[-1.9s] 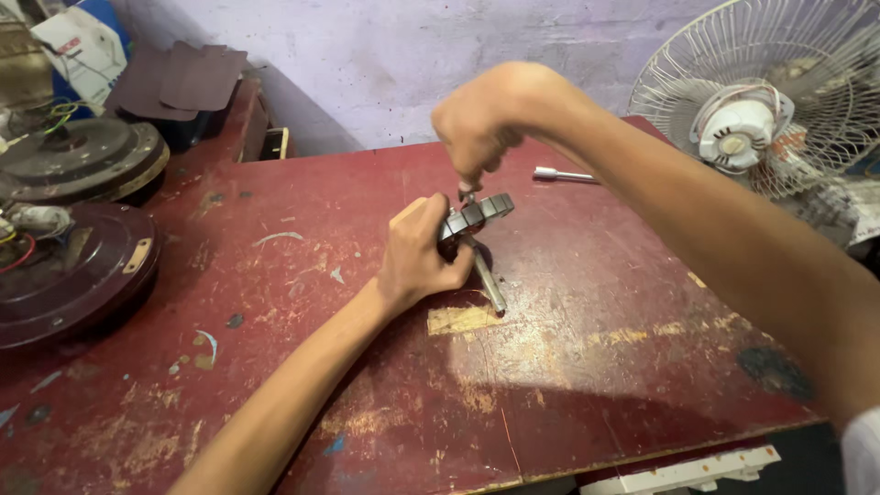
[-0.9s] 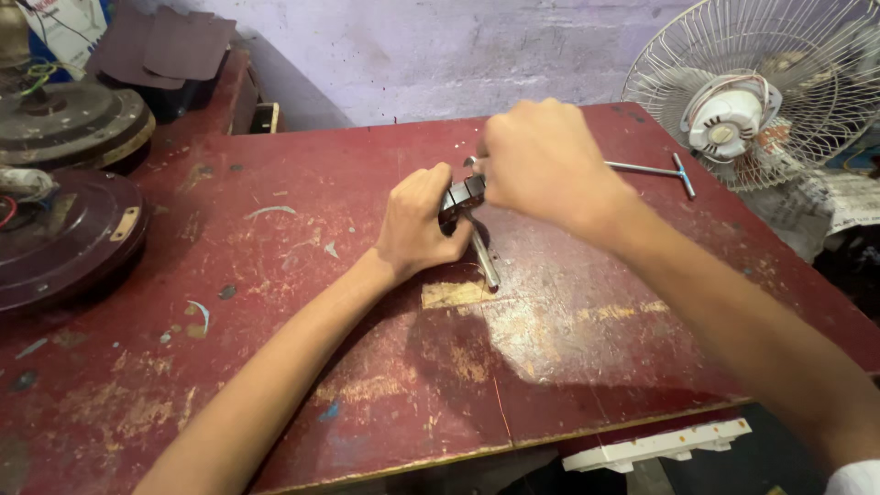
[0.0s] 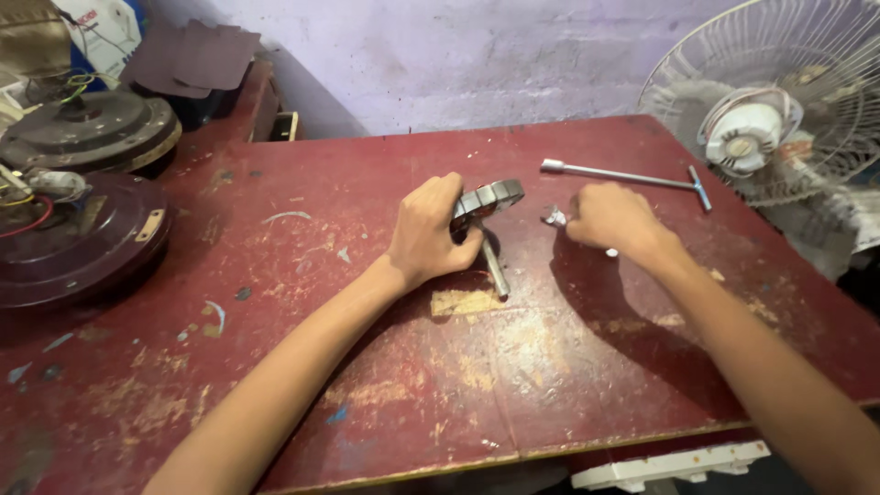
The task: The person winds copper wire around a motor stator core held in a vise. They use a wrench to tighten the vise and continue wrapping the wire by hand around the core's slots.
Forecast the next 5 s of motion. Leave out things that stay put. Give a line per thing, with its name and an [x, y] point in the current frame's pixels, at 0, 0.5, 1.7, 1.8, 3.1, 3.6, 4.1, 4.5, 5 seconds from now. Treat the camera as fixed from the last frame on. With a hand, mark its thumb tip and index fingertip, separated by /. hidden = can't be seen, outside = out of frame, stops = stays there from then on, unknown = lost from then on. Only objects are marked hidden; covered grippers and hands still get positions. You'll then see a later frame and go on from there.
silver open-ended wrench: [582, 234] [545, 215] [575, 237] [572, 243] [558, 223] [540, 224] [506, 214] [502, 219] [495, 223]
left hand: [474, 227]/[453, 204] [473, 223]/[455, 199] [495, 215]/[484, 181] [495, 216]/[485, 185] [475, 224]/[479, 187] stops
right hand: [579, 227]/[586, 223] [488, 236]/[482, 159] [552, 229]/[571, 220] [555, 237]/[561, 233] [527, 223]/[527, 216] [516, 221]/[523, 207] [514, 222]/[515, 224] [516, 221]/[511, 223] [506, 226]/[511, 221]

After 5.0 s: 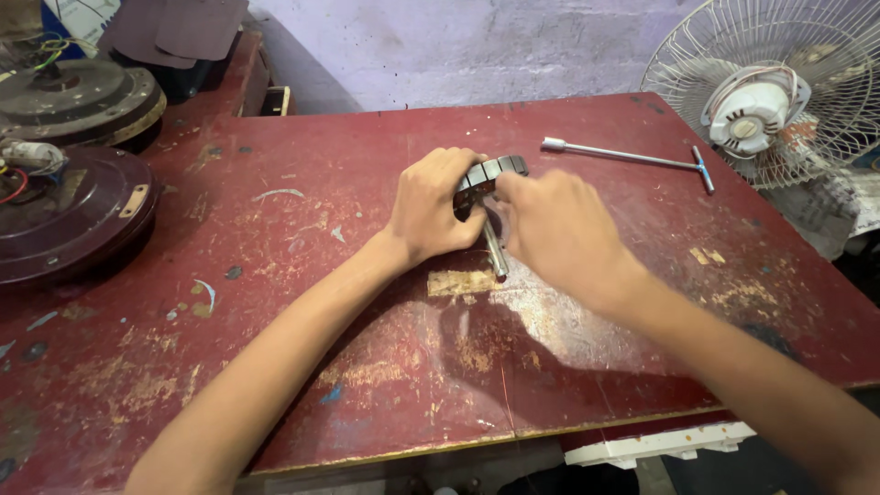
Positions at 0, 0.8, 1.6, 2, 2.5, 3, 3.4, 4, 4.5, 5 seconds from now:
silver open-ended wrench: [495, 201] [493, 196] [587, 171] [607, 218] [611, 226] stops
thin copper wire: [505, 385] [505, 385] [505, 385] [505, 385] [505, 385] [541, 298] [565, 318] [597, 315] [589, 300] [580, 299]
left hand: [477, 204]/[478, 166] [474, 203]/[475, 164] [473, 201]/[481, 163] [471, 203]/[476, 167] [473, 191]/[466, 169] [471, 194]/[482, 162] [492, 203]/[485, 159] [489, 203]/[480, 172] [488, 196]/[474, 180] [495, 200]/[482, 177]
right hand: [506, 205]/[511, 200] [515, 199]/[513, 197] [590, 175]/[589, 156] [600, 212]/[595, 195] [493, 223]/[506, 231] [499, 243]/[488, 252] [532, 251]/[530, 259] [524, 198]/[550, 216] [528, 167]/[556, 186] [522, 151]/[548, 172]

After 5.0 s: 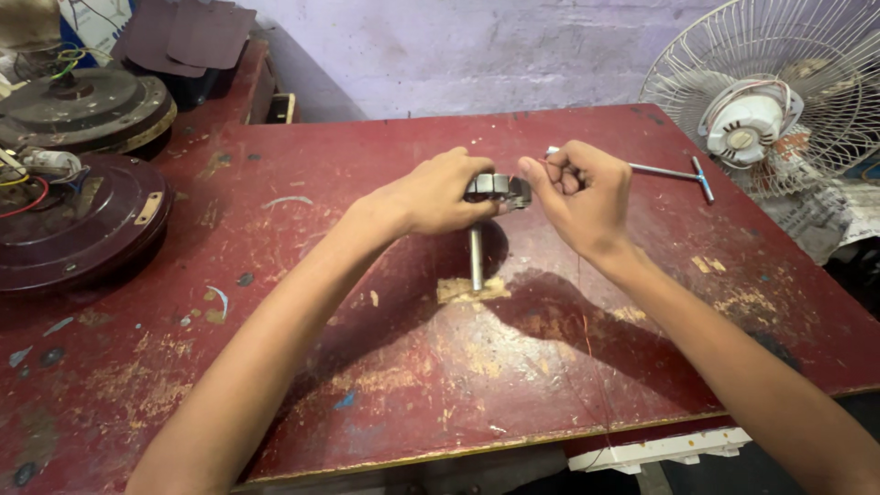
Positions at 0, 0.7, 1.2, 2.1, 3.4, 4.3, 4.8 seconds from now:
thin copper wire: [584, 309] [574, 294] [555, 318] [543, 324] [544, 332] [551, 325] [581, 315]
left hand: [499, 210]/[486, 187] [507, 202]/[491, 168] [498, 208]/[512, 172] [490, 164]/[479, 191] [496, 207]/[497, 173] [497, 208]/[504, 166] [499, 214]/[488, 173]
right hand: [526, 162]/[552, 183] [552, 160]/[553, 171] [500, 204]/[502, 189] [487, 217]/[489, 208] [485, 231]/[504, 241] [487, 249]/[510, 257] [518, 222]/[538, 236]

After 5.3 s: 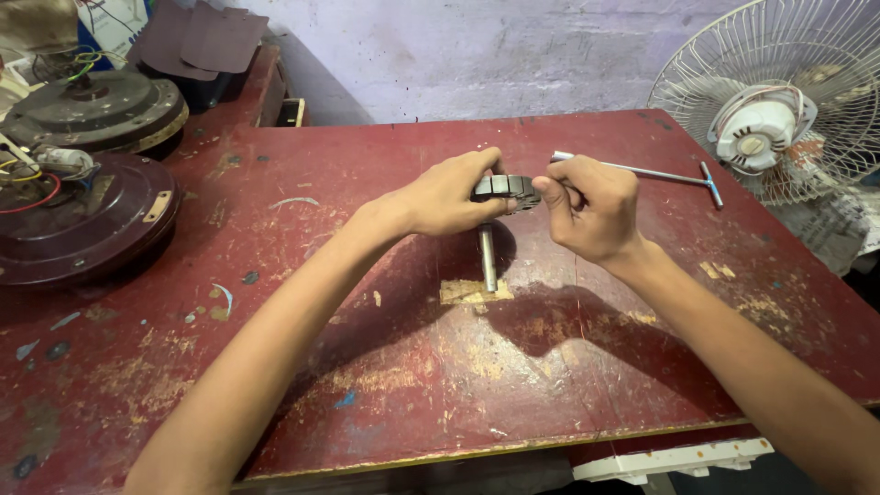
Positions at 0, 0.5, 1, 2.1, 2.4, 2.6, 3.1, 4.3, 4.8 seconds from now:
thin copper wire: [577, 302] [576, 305] [577, 328] [581, 289] [574, 248] [581, 212] [567, 289] [588, 212] [604, 205]
left hand: [513, 209]/[491, 180] [518, 216]/[488, 183] [512, 201]/[480, 184] [513, 200]/[483, 181] [520, 226]/[486, 184] [520, 214]/[487, 187] [503, 203]/[483, 176] [519, 212]/[494, 172] [519, 180]/[522, 162]
right hand: [537, 174]/[552, 180] [529, 159]/[547, 159] [552, 253]/[556, 282] [585, 281]/[576, 285] [572, 212]/[565, 219] [589, 143]/[579, 152] [624, 306]/[539, 296] [621, 114]/[612, 127] [612, 125]/[604, 139]

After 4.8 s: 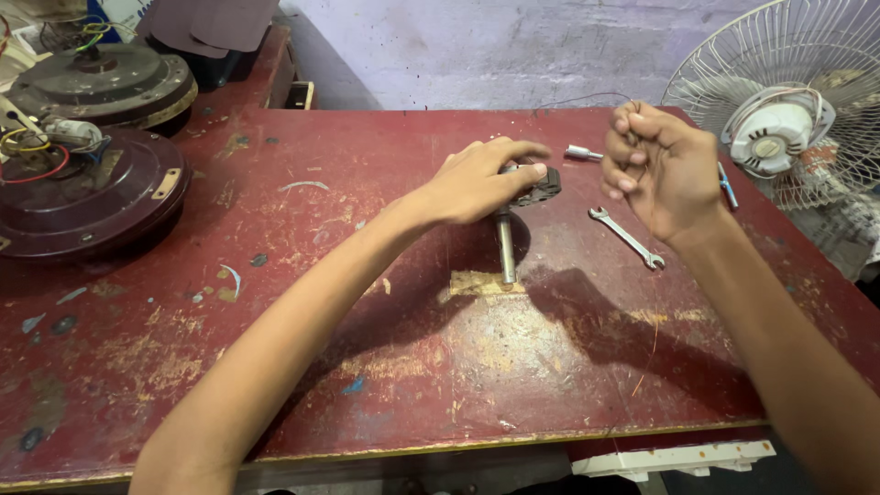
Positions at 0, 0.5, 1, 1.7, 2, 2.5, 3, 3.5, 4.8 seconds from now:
thin copper wire: [627, 199] [616, 248] [611, 256] [640, 241] [628, 288] [638, 345] [635, 349] [653, 361] [646, 360]
left hand: [541, 170]/[542, 152] [510, 133]/[506, 163] [519, 143]/[494, 131] [514, 139]/[517, 149] [520, 145]/[512, 160] [522, 153]/[516, 157] [525, 150]/[515, 154] [531, 155]/[520, 175] [526, 169]/[525, 161]
right hand: [640, 117]/[631, 131] [641, 123]/[646, 185] [636, 136]/[617, 147] [687, 135]/[708, 168] [580, 167]/[594, 179] [551, 191]/[560, 234] [506, 245]/[528, 262] [498, 243]/[526, 264] [514, 218]/[526, 209]

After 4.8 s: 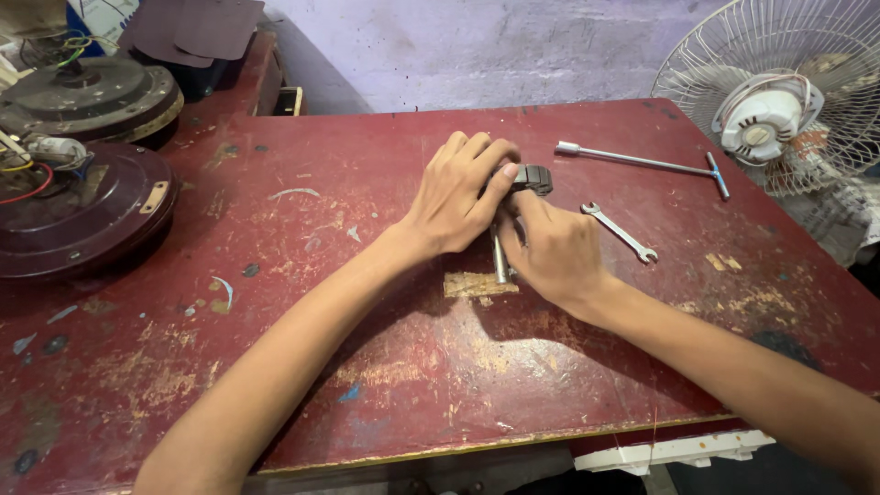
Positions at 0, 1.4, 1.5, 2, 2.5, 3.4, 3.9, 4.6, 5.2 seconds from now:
thin copper wire: [638, 355] [675, 354] [684, 360] [689, 335] [688, 326] [503, 131] [490, 133] [650, 222] [664, 358]
left hand: [511, 168]/[510, 159] [506, 194]/[513, 157] [505, 196]/[510, 158] [523, 197]/[511, 160] [513, 202]/[509, 160] [510, 199]/[505, 158] [510, 204]/[509, 162] [516, 203]/[508, 162] [490, 203]/[503, 170]
right hand: [501, 217]/[513, 208] [515, 220]/[524, 226] [532, 205]/[546, 218] [554, 173]/[569, 176] [545, 161]/[557, 150] [502, 111]/[510, 101] [505, 117]/[505, 109] [540, 182]/[521, 173] [514, 238]/[529, 242]

